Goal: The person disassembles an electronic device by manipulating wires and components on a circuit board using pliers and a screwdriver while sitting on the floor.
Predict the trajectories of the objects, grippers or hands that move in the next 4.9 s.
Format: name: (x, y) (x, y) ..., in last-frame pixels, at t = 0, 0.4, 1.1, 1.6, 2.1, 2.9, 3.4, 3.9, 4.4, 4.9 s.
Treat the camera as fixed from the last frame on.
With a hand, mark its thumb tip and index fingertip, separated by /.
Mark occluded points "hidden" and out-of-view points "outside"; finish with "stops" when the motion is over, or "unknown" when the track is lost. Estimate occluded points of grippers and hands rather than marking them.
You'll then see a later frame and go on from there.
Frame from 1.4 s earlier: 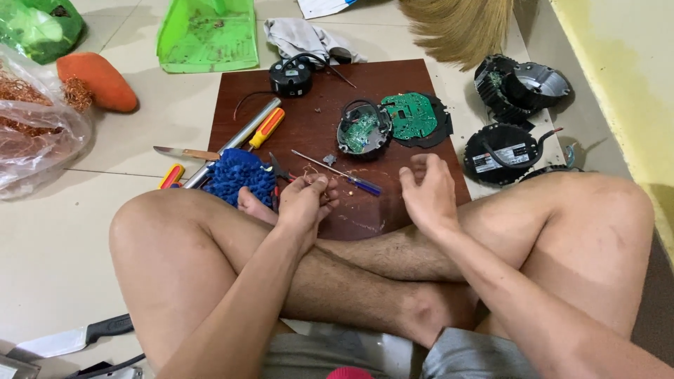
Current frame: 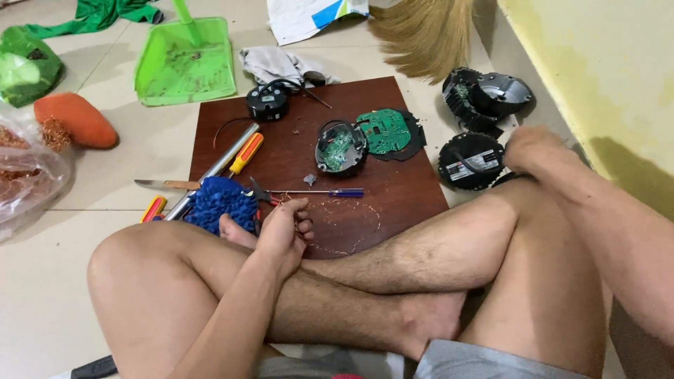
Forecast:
black round housing with label and cable: (471, 162) (471, 162) (471, 162) (471, 162) (471, 162) (471, 162) (471, 162) (471, 159) (450, 124) (450, 124)
black finned housing with wires and components: (526, 179) (526, 179) (526, 179) (526, 179) (526, 179) (526, 179) (526, 179) (505, 186) (513, 153) (512, 152)
left hand: (300, 201)/(301, 203) (308, 197)/(301, 203) (316, 208)/(324, 206) (345, 219)/(351, 220) (347, 238)/(354, 240) (347, 214)/(341, 221) (347, 217)/(350, 224) (343, 217)/(348, 224) stops
right hand: (519, 161)/(521, 164) (415, 158)/(424, 157) (348, 211)/(348, 213) (356, 199)/(362, 202) (332, 216)/(334, 216) (447, 154)/(441, 143) (514, 166)/(519, 173) (492, 198)/(504, 188) (499, 171)/(493, 165) (492, 156)/(533, 131)

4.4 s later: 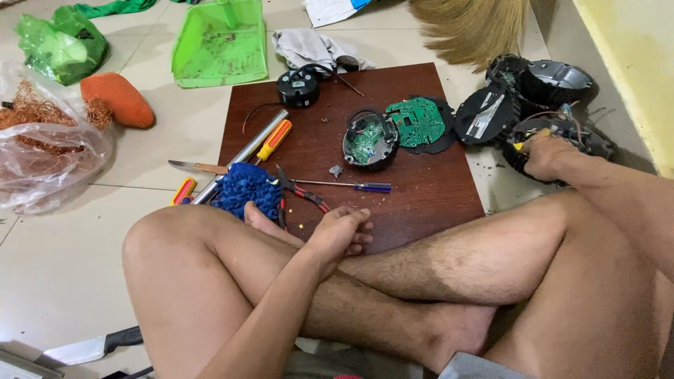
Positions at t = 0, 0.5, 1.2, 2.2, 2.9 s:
blue-handled screwdriver: (344, 185) (344, 185) (344, 185) (333, 190) (357, 229)
round housing with green circuit board inside: (371, 141) (371, 141) (379, 137) (409, 189) (401, 185)
left hand: (362, 212)/(367, 220) (361, 207)/(366, 216) (379, 220)/(376, 222) (329, 196)/(320, 199) (350, 240)/(363, 228)
right hand: (535, 164)/(529, 157) (529, 147)/(579, 121) (395, 153)/(408, 158) (419, 168)/(446, 165) (421, 183)/(418, 187)

